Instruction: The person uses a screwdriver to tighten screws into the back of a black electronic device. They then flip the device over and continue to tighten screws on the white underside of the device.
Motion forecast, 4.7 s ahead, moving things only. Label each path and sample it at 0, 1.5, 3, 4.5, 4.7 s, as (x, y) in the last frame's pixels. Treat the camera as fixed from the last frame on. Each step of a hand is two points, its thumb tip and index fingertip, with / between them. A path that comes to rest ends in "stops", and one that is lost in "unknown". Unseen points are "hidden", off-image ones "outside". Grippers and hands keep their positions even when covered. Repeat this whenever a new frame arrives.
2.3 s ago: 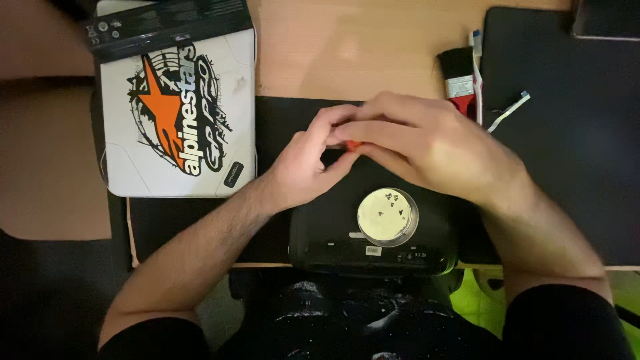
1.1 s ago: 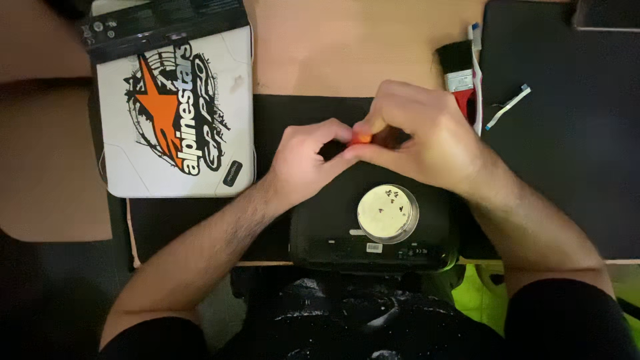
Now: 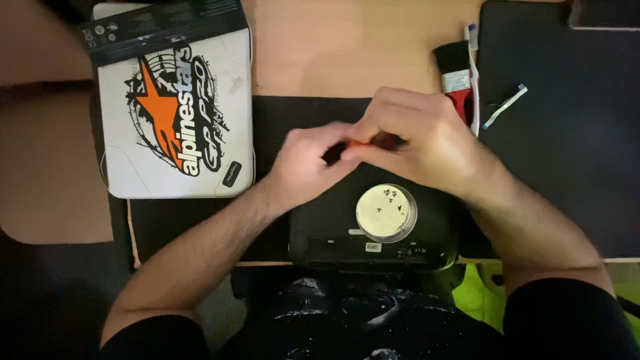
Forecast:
orange-handled screwdriver: (358, 143) (363, 143) (439, 181) (467, 119) (465, 120)
left hand: (360, 152)/(363, 137) (359, 155)/(355, 146) (390, 250)/(384, 215) (388, 143)/(406, 134) (391, 144)/(406, 135)
right hand: (345, 152)/(361, 144) (343, 164)/(347, 140) (415, 188)/(419, 179) (449, 122)/(475, 105) (448, 123)/(472, 105)

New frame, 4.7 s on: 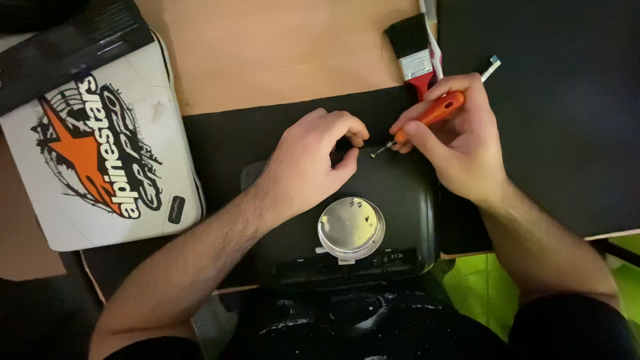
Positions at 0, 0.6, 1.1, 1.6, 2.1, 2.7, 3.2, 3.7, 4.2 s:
orange-handled screwdriver: (426, 118) (420, 118) (408, 147) (394, 142) (384, 153) (392, 153) (389, 145) (395, 151) (384, 153)
left hand: (349, 151)/(362, 142) (347, 150)/(358, 145) (350, 157)/(358, 146) (372, 165)/(389, 130) (378, 166)/(400, 119) (394, 165)/(396, 115) (390, 161)/(390, 154) (396, 165)/(392, 156) (390, 160)/(393, 158)
right hand: (408, 123)/(432, 100) (402, 123)/(425, 102) (385, 154)/(396, 139) (374, 153)/(394, 133) (381, 160)/(393, 151) (385, 165)/(396, 143) (394, 164)/(400, 148) (378, 172)/(413, 155) (388, 161)/(397, 161)

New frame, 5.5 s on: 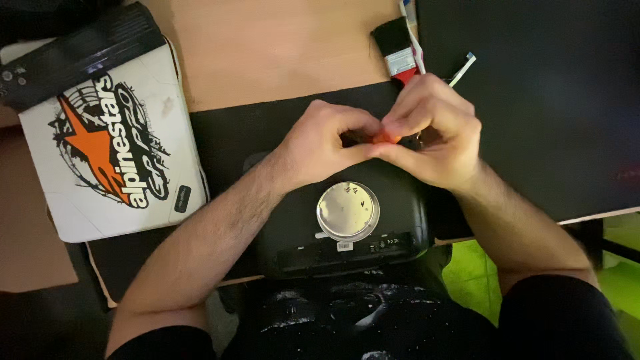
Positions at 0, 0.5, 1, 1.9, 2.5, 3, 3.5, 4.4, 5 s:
orange-handled screwdriver: (385, 137) (381, 132) (378, 137) (466, 108) (474, 177) (437, 208) (424, 189) (423, 197) (422, 200)
left hand: (386, 150)/(382, 144) (386, 144)/(389, 138) (385, 148)/(381, 150) (373, 131)/(380, 84) (303, 213)/(305, 201) (325, 282)/(304, 232) (359, 250)/(334, 215) (367, 237)/(349, 216) (365, 211)/(359, 215)
right hand: (370, 153)/(395, 138) (380, 137)/(382, 126) (375, 148)/(384, 136) (457, 111)/(487, 81) (470, 177)/(479, 152) (430, 213)/(443, 179) (417, 187)/(440, 165) (414, 195)/(438, 178) (420, 206)/(440, 182)

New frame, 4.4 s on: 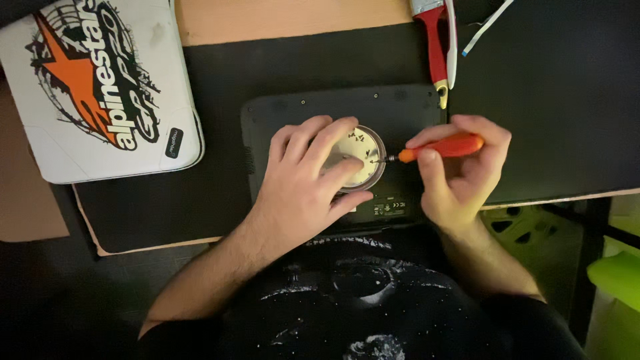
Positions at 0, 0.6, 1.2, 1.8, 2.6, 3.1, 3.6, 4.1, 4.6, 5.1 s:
orange-handled screwdriver: (436, 150) (435, 151) (436, 157) (434, 159) (388, 211) (388, 215) (361, 220) (393, 221) (398, 218) (402, 212)
left hand: (370, 196)/(352, 170) (370, 163)/(363, 166) (377, 162)/(353, 173) (380, 166)/(357, 169) (298, 239)/(287, 239) (297, 231)/(296, 228) (293, 232)/(291, 233) (296, 232)/(294, 232) (301, 232)/(297, 231) (325, 235)/(326, 227)
right hand: (426, 147)/(456, 127) (433, 157)/(458, 132) (432, 159)/(460, 140) (426, 163)/(459, 144) (379, 215)/(398, 195) (373, 219)/(393, 198) (343, 224)/(339, 212) (375, 226)/(396, 206) (382, 225)/(402, 200) (390, 214)/(408, 194)

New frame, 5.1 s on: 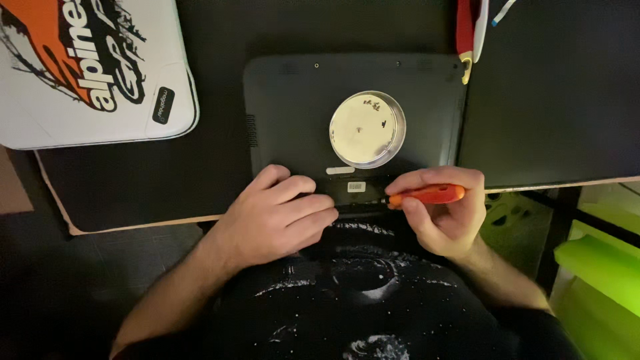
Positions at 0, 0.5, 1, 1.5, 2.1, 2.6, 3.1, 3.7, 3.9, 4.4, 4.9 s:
orange-handled screwdriver: (420, 197) (415, 200) (354, 206) (357, 207) (353, 208) (354, 214) (346, 220) (344, 220) (341, 219) (316, 218) (312, 219)
left hand: (335, 219)/(334, 211) (322, 221)/(314, 209) (304, 222)/(295, 219) (302, 222)/(292, 220) (301, 220)/(291, 221) (300, 219)/(288, 221) (301, 218)/(290, 218) (299, 219)/(287, 220) (300, 220)/(290, 218) (303, 213)/(288, 217) (302, 213)/(282, 217)
right hand: (406, 198)/(428, 177) (396, 203)/(420, 178) (335, 208)/(329, 197) (341, 209)/(340, 200) (328, 211)/(335, 199) (336, 216)/(330, 206) (332, 226)/(338, 219) (331, 224)/(339, 219) (332, 226)/(335, 219) (318, 229)/(330, 223) (304, 245)/(343, 229)

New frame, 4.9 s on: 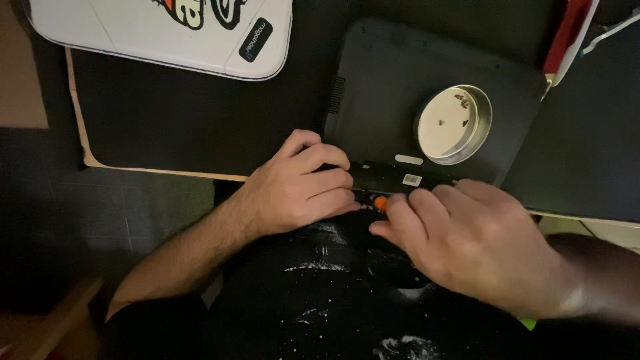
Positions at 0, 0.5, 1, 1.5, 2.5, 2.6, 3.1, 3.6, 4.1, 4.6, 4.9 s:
orange-handled screwdriver: (383, 204) (386, 208) (383, 203) (386, 202) (374, 201) (376, 200) (558, 188) (532, 176) (558, 173) (561, 189) (567, 196)
left hand: (368, 196)/(344, 196) (371, 197)/(341, 196) (368, 201)/(347, 196) (370, 200)/(347, 196) (370, 195)/(342, 196) (368, 199)/(349, 195) (425, 179)/(395, 175) (450, 164)/(431, 162) (479, 172)/(463, 154) (494, 179)/(477, 176) (499, 189)/(480, 179)
right hand: (371, 229)/(415, 220) (383, 240)/(423, 228) (409, 215)/(409, 226) (383, 211)/(420, 230) (397, 204)/(409, 234) (398, 207)/(403, 225) (562, 195)/(550, 177) (520, 176)/(533, 164) (590, 177)/(570, 164) (594, 196)/(571, 180) (592, 206)/(574, 189)

